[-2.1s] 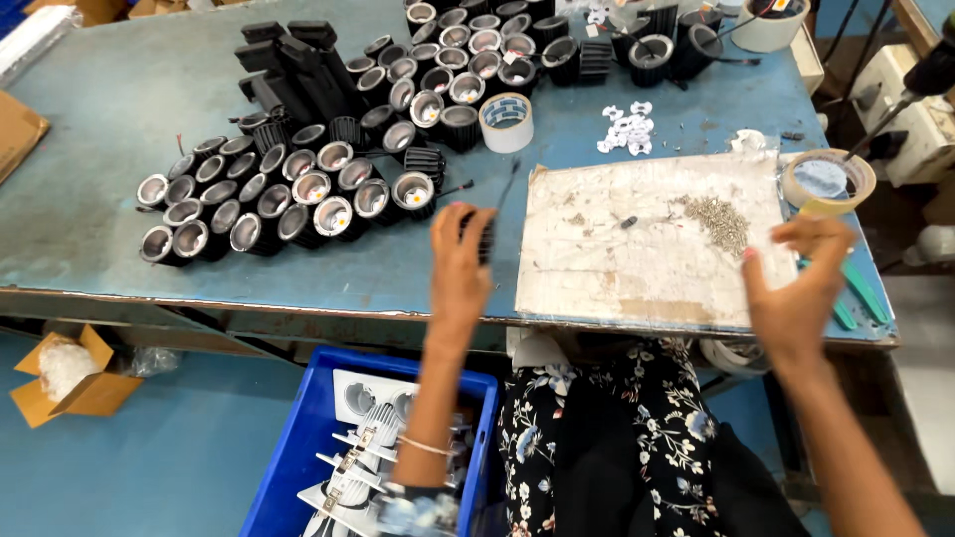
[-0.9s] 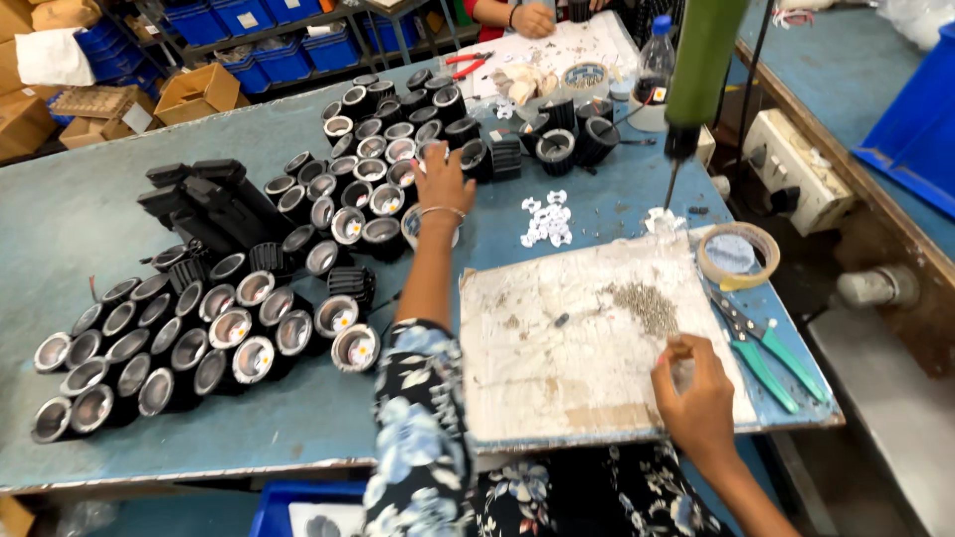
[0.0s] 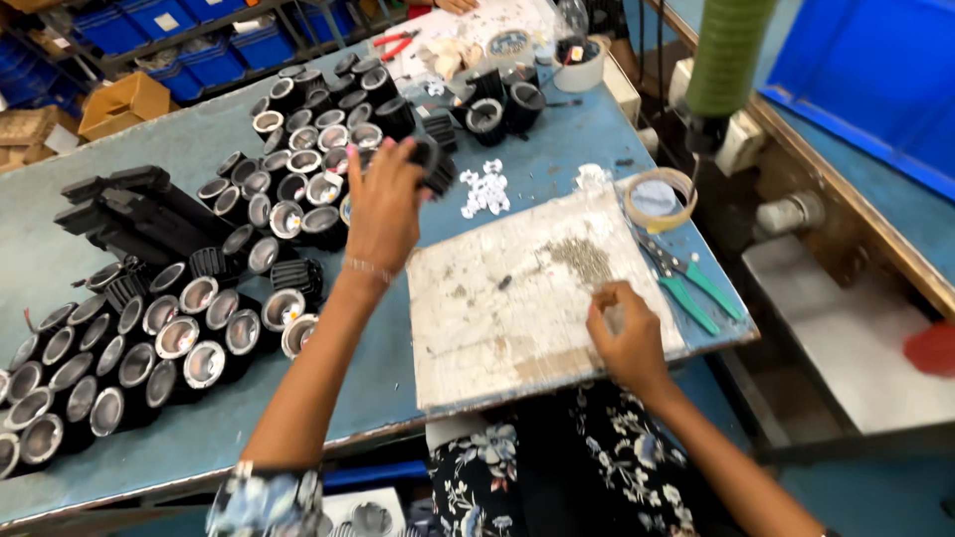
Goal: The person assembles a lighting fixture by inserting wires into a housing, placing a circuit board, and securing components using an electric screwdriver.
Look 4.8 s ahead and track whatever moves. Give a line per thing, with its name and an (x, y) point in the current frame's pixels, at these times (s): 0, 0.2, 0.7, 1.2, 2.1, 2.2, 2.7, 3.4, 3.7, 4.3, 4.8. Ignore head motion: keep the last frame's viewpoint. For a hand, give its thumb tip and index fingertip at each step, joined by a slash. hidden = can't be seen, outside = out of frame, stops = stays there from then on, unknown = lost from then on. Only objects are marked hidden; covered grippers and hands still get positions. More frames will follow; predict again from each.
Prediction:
black finned lamp housing with cable: (430, 166) (508, 294) (561, 379) (568, 399) (546, 402) (549, 407) (574, 410) (567, 394) (564, 393) (549, 336) (550, 339)
small white square LED board: hidden hidden hidden hidden (531, 383) (530, 391) (560, 419) (558, 400) (558, 395) (541, 329) (545, 330)
left hand: (424, 198)/(420, 179) (477, 320)/(497, 299) (582, 429)/(506, 366) (607, 429)/(541, 379) (551, 455)/(507, 374) (575, 450)/(538, 382) (607, 434)/(544, 377) (608, 414)/(544, 367) (606, 413)/(543, 366) (581, 358)/(530, 316) (537, 336)/(548, 331)
right hand: (589, 311)/(597, 293) (566, 351)/(570, 296) (573, 418)/(558, 362) (594, 417)/(587, 387) (589, 457)/(578, 461) (591, 449)/(578, 440) (585, 449)/(579, 414) (576, 411)/(567, 388) (573, 401)/(568, 384) (556, 329)/(554, 313) (560, 340)/(550, 326)

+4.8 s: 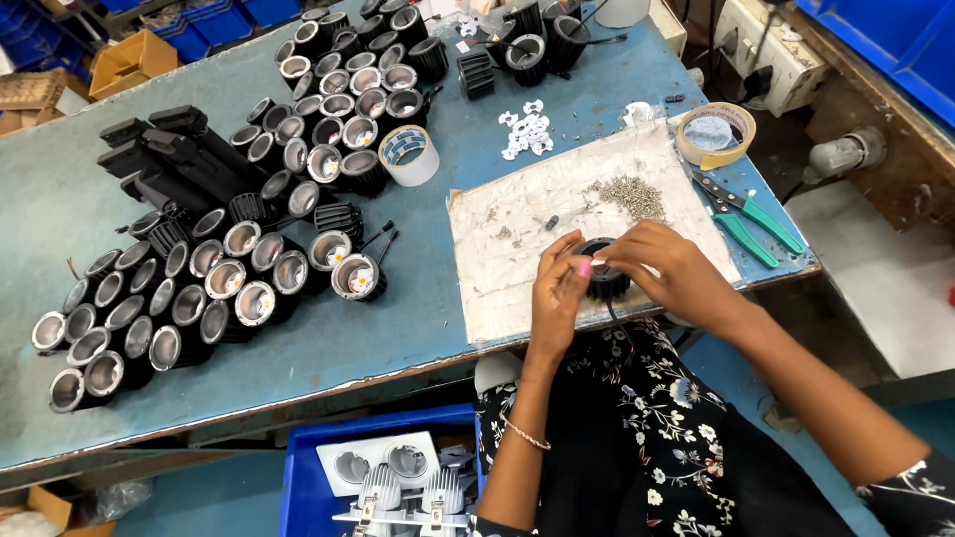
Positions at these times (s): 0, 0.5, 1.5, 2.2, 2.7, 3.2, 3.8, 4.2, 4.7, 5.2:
thin white paste applicator stick: hidden hidden hidden (740, 117) (736, 118) (732, 115) (727, 119) (735, 120) (745, 122) (661, 219)
right hand: (616, 269)/(605, 256) (633, 256)/(627, 235) (730, 132)/(716, 120) (755, 113)/(748, 106) (762, 115)/(754, 111) (755, 110)/(750, 101) (749, 111)/(748, 104) (751, 118)/(748, 114) (759, 116)/(754, 112) (695, 211)/(686, 201)

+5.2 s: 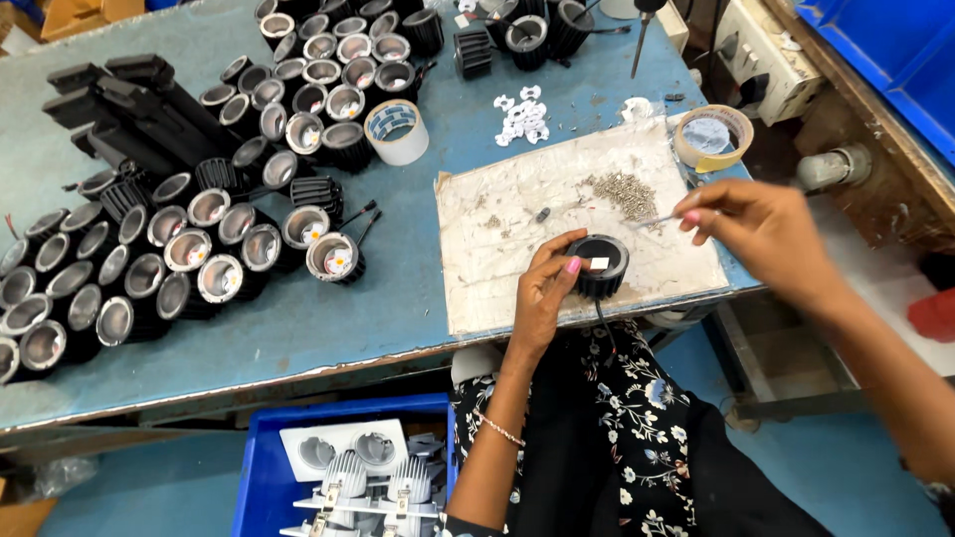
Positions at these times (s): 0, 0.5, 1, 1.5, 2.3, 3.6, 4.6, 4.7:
thin white paste applicator stick: (657, 222) (616, 259) (611, 271) (605, 271) (609, 258) (616, 269) (612, 280) (611, 281)
left hand: (575, 263)/(592, 267) (574, 265)/(591, 266) (581, 271)/(592, 269) (582, 273)/(591, 266) (589, 276)/(594, 268) stops
right hand: (692, 217)/(683, 206) (655, 256)/(643, 245) (665, 293)/(635, 272) (661, 300)/(629, 277) (639, 257)/(633, 243) (654, 274)/(645, 264) (657, 300)/(632, 283) (663, 305)/(633, 287)

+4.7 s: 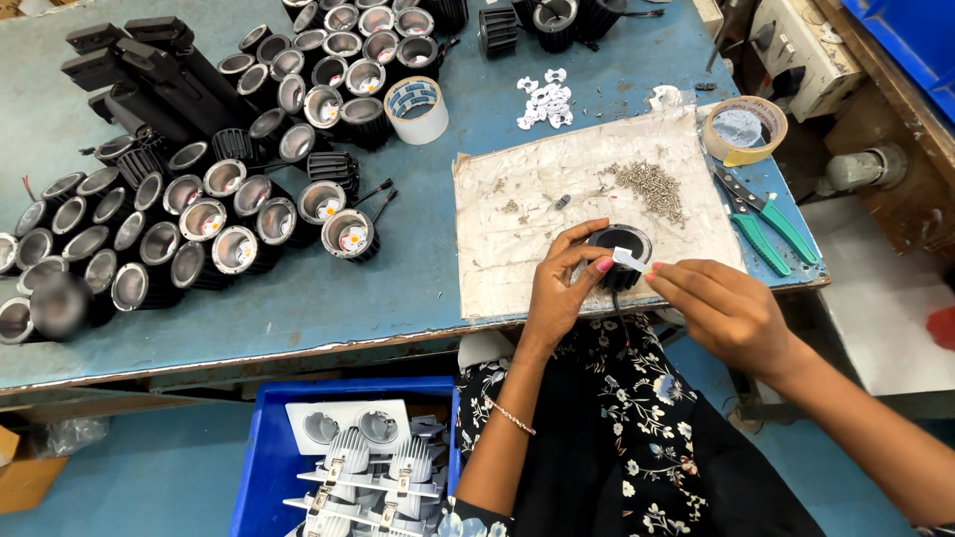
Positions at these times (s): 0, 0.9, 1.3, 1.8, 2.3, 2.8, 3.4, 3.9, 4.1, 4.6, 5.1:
black finned lamp housing with cable: (619, 255) (619, 253) (617, 251) (623, 287) (623, 292) (619, 287) (618, 288) (616, 288) (617, 289) (621, 291) (625, 287)
small white square LED board: (622, 257) (620, 253) (620, 249) (625, 302) (631, 314) (618, 291) (618, 294) (618, 292) stops
thin white paste applicator stick: (636, 264) (645, 234) (760, 122) (754, 134) stops
left hand: (609, 262)/(616, 255) (608, 258)/(615, 254) (613, 265)/(613, 253) (626, 320)/(618, 295) (624, 328)/(617, 305) (630, 323)/(603, 286) (621, 325)/(611, 288) (619, 323)/(605, 302) (619, 325)/(606, 298) (634, 333)/(604, 299) (634, 326)/(619, 283)
right hand: (685, 293)/(655, 272) (682, 236)/(675, 226) (779, 120)/(778, 112) (660, 295)/(647, 281) (651, 324)/(642, 305) (637, 293)/(640, 289) (640, 291)/(640, 294) (636, 291)/(636, 285) (634, 291)/(629, 283) (656, 313)/(636, 296) (667, 304)/(630, 279)

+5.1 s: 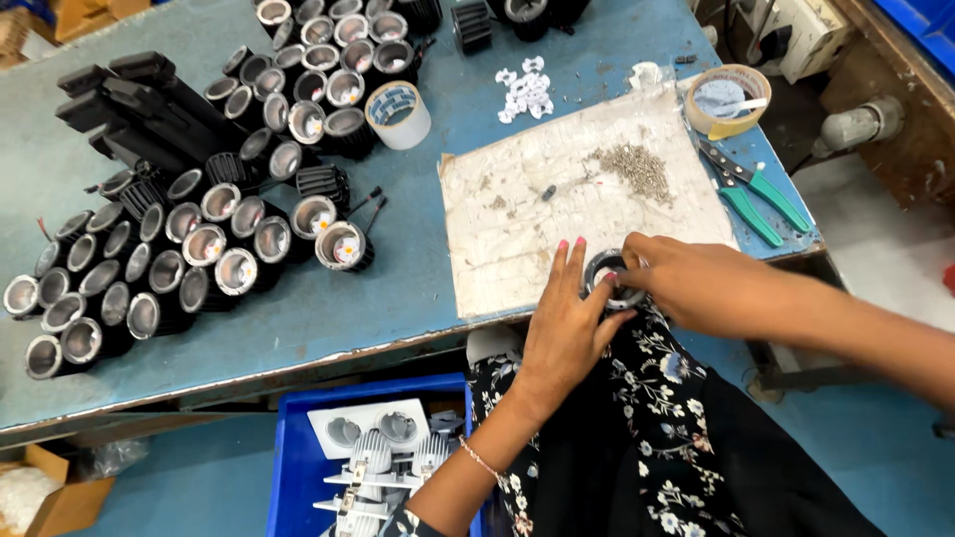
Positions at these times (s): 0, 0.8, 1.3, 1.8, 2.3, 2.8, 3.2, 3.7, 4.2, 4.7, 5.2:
white plastic LED holder: hidden hidden (631, 198) (653, 240) (654, 222) (609, 275) stops
left hand: (628, 318)/(609, 276) (625, 313)/(606, 279) (626, 309)/(602, 272) (627, 309)/(606, 278) (625, 310)/(571, 263) (624, 311)/(574, 268) (623, 312)/(595, 270) (618, 313)/(597, 271) stops
right hand: (659, 293)/(621, 271) (541, 114)/(552, 104) (622, 205)/(629, 191) (665, 254)/(655, 225) (660, 249)/(653, 214) (620, 290)/(609, 263) (619, 279)/(608, 263) (644, 301)/(623, 277) (642, 302)/(622, 273) (648, 288)/(624, 271) (645, 289)/(626, 277)

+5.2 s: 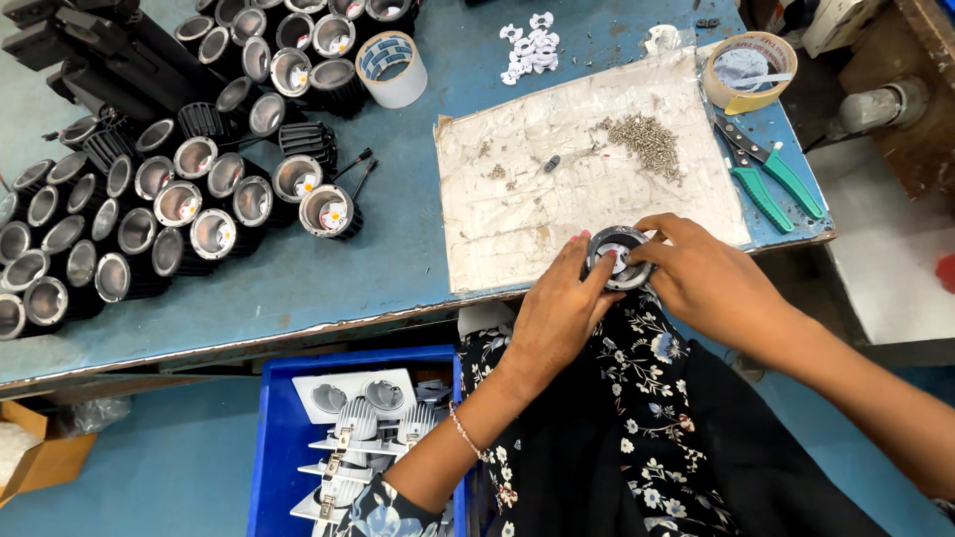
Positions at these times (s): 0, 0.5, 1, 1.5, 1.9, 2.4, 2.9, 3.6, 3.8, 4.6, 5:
black finned lamp housing with cable: (619, 258) (620, 266) (663, 323) (659, 336) (622, 264) (617, 256) (616, 257) (683, 326) (662, 318) (635, 298) (616, 300)
white plastic LED holder: (615, 258) (616, 263) (658, 313) (655, 328) (619, 260) (617, 260) (615, 260) (672, 319) (653, 312) (631, 298) (617, 299)
left hand: (618, 298)/(610, 250) (624, 303)/(614, 262) (655, 375)/(655, 309) (658, 387)/(652, 322) (628, 310)/(614, 263) (623, 294)/(612, 255) (640, 298)/(614, 257) (673, 381)/(665, 317) (661, 373)/(647, 317) (659, 345)/(628, 300) (647, 340)/(618, 305)
right hand: (654, 272)/(634, 258) (671, 295)/(656, 284) (661, 344)/(657, 322) (668, 354)/(660, 321) (669, 320)/(664, 277) (632, 274)/(623, 262) (682, 289)/(676, 260) (686, 341)/(681, 306) (678, 335)/(671, 307) (660, 330)/(656, 295) (654, 331)/(666, 297)

